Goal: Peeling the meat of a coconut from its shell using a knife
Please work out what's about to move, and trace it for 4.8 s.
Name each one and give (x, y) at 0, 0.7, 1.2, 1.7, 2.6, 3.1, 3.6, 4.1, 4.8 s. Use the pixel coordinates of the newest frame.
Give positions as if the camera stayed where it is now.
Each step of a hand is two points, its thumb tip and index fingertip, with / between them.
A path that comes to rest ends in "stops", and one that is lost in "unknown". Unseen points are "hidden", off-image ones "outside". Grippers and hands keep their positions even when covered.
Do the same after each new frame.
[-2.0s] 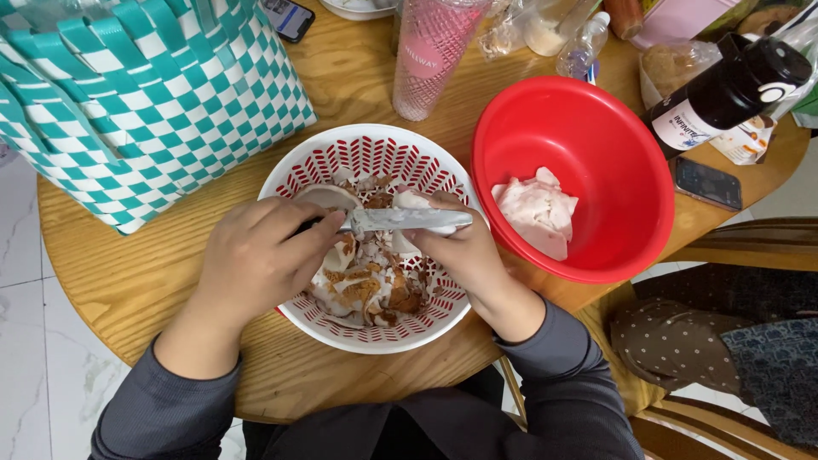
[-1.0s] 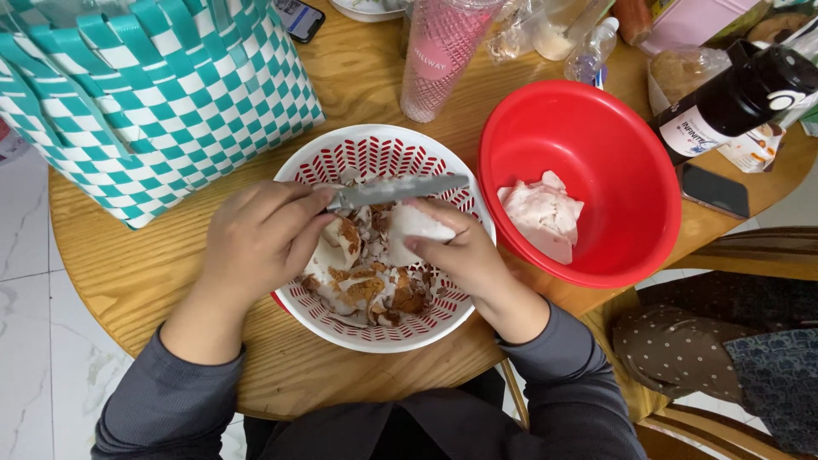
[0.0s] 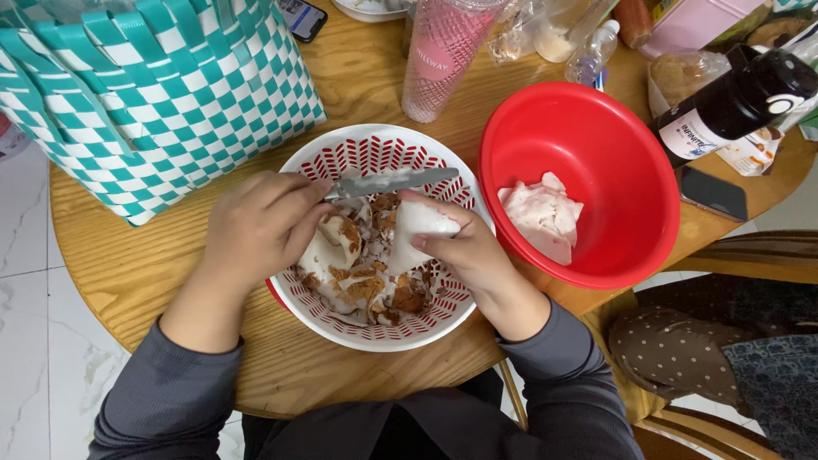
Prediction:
black-handled knife: (368, 185) (372, 197) (372, 197) (377, 195) (388, 212) (391, 213) (398, 211) (388, 196) (392, 209)
peeled white coconut piece: (417, 233) (397, 231) (408, 216) (423, 225) (433, 225) (432, 225) (428, 231) (422, 220) (425, 232)
left hand: (326, 204)/(325, 193) (330, 215)/(330, 197) (331, 215)/(332, 201) (334, 216)/(334, 198) (347, 224)/(350, 207) (347, 224)/(351, 212) (351, 224)/(356, 213) (350, 217)/(348, 203) (344, 219)/(350, 212)
right hand: (408, 243)/(406, 193) (405, 244)/(400, 231) (429, 225)/(418, 225) (431, 234)/(439, 234) (434, 216)/(433, 193) (433, 215)/(432, 193) (435, 215)/(429, 196) (425, 211)/(424, 195) (410, 222)/(411, 188)

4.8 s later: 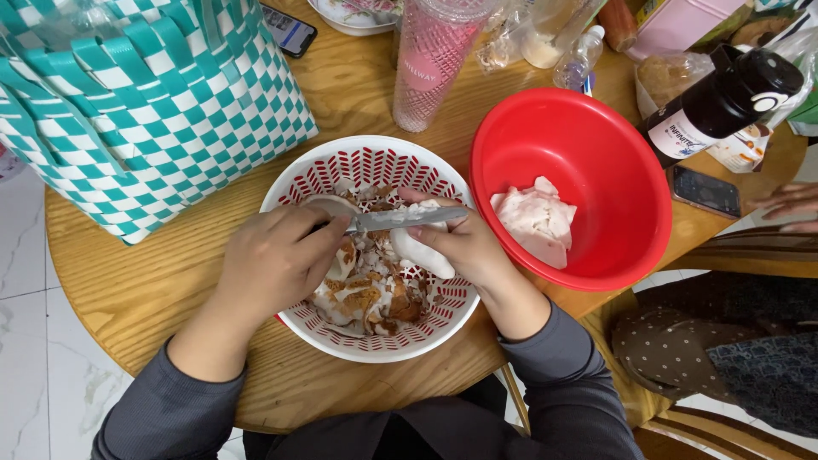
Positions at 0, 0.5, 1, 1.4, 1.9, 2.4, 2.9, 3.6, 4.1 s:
right hand: (405, 232)/(405, 198) (403, 232)/(398, 195) (400, 232)/(394, 201) (406, 233)/(403, 215) (401, 237)/(401, 210) (399, 240)/(395, 202) (398, 240)/(395, 206) stops

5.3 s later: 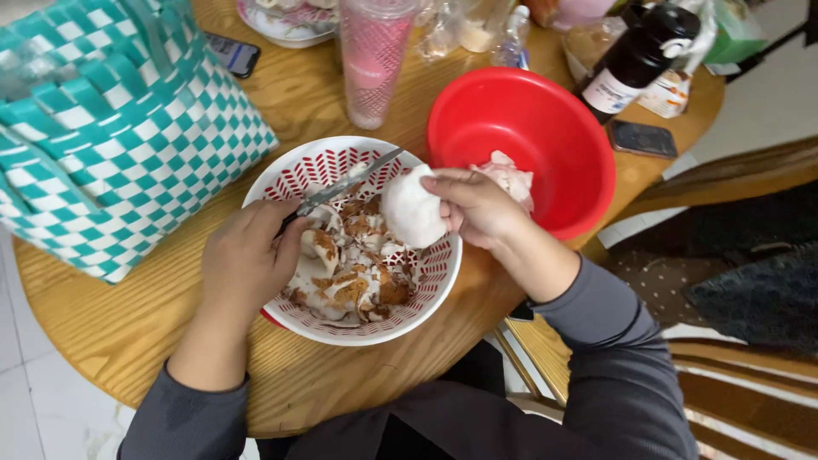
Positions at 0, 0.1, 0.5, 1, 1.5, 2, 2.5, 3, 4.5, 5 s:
black-handled knife: (335, 190) (340, 195) (341, 194) (330, 192) (321, 185) (320, 186) (318, 182) (323, 179) (353, 212) (333, 218)
peeled white coconut piece: (413, 207) (435, 197) (508, 185) stops
small curved coconut piece: (320, 248) (320, 248) (320, 248) (320, 248) (310, 243) (375, 228) (390, 192) stops
large coconut piece with brown skin: (340, 289) (340, 289) (340, 289) (340, 289) (340, 289) (340, 289) (340, 289) (340, 289) (373, 198) (372, 206)
left hand: (302, 221)/(298, 204) (308, 222)/(301, 206) (307, 223)/(303, 203) (299, 219)/(293, 204) (290, 215)/(283, 198) (288, 217)/(284, 200) (288, 216)/(282, 200) (297, 208)/(290, 196) (314, 235)/(316, 222) (309, 236)/(311, 221)
right hand: (434, 183)/(423, 183) (454, 175)/(445, 174) (533, 153)/(568, 95) (386, 281)/(372, 260) (319, 259)/(310, 227) (374, 212)/(377, 178) (298, 258)/(312, 234) (301, 290)/(313, 278) (384, 214)/(373, 187) (375, 216)/(367, 191)

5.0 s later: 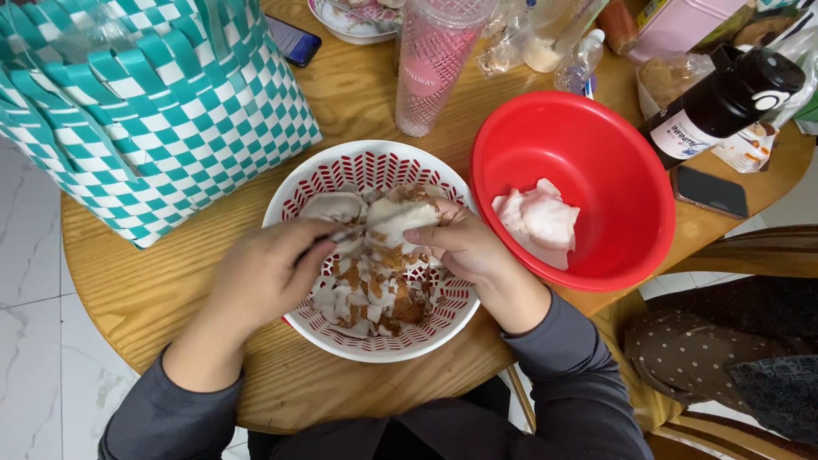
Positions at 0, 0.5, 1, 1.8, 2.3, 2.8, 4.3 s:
black-handled knife: (358, 231) (343, 193) (283, 212) (171, 301) (358, 167) (362, 175) (387, 216)
large coconut piece with brown skin: (401, 220) (396, 231) (404, 218) (416, 210) (427, 193) (428, 204) (443, 235)
left hand: (330, 246)/(335, 230) (310, 219)/(313, 204) (238, 236)/(235, 240) (128, 338)/(139, 326) (332, 197)/(329, 172) (326, 202)/(328, 180) (335, 235)/(342, 221)
right hand: (403, 234)/(399, 207) (405, 251)/(396, 223) (414, 229)/(412, 196) (433, 197)/(412, 186) (465, 178)/(439, 173) (452, 200)/(424, 207) (432, 231)/(411, 179)

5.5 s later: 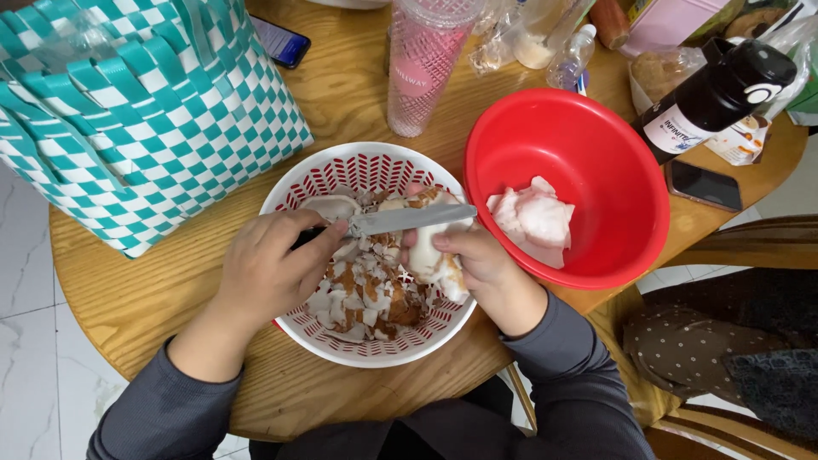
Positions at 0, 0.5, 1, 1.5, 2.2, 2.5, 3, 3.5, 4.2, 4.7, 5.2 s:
large coconut piece with brown skin: (438, 247) (442, 246) (433, 249) (436, 249) (430, 240) (428, 244) (424, 243) (419, 248) (416, 245) (416, 243) (427, 237)
left hand: (331, 238)/(338, 226) (330, 237)/(334, 227) (337, 243)/(344, 229) (333, 239)/(340, 226) (336, 242)/(342, 228) (336, 239)/(340, 226) (338, 246)/(348, 235) (336, 246)/(346, 237) (337, 249)/(347, 240) (336, 245)/(346, 236) (331, 241)/(338, 228)
right hand: (431, 244)/(407, 190) (448, 238)/(414, 187) (426, 242)/(395, 196) (431, 248)/(399, 210) (416, 237)/(403, 212) (404, 233)/(386, 211) (409, 236)/(403, 216) (402, 248)/(398, 222) (390, 249)/(388, 228) (388, 251)/(382, 224) (401, 232)/(402, 192)

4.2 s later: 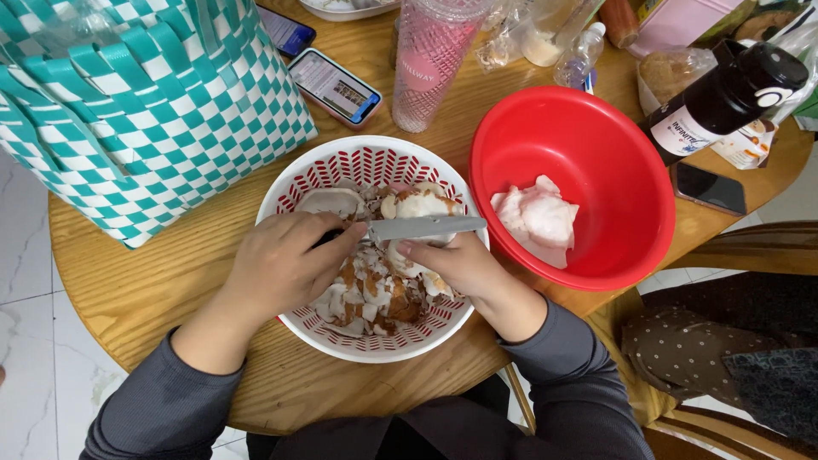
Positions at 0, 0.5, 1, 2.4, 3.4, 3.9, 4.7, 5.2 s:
black-handled knife: (399, 229) (394, 223) (385, 213) (390, 217) (393, 222) (395, 220) (385, 211) (385, 220)
large coconut piece with brown skin: (422, 241) (422, 240) (434, 233) (440, 242) (437, 247) (436, 247) (428, 239) (423, 246)
left hand: (343, 244)/(353, 235) (343, 239)/(353, 230) (338, 236)/(344, 223) (345, 239)/(350, 219) (347, 242)/(351, 225) (347, 243)/(354, 222) (340, 237)/(343, 219) (337, 234)/(343, 226)
right hand: (396, 245)/(394, 224) (394, 247)/(388, 219) (408, 228)/(410, 187) (431, 240)/(410, 175) (428, 242)/(405, 183) (430, 248)/(404, 186) (416, 223)/(406, 177) (403, 228)/(396, 192)

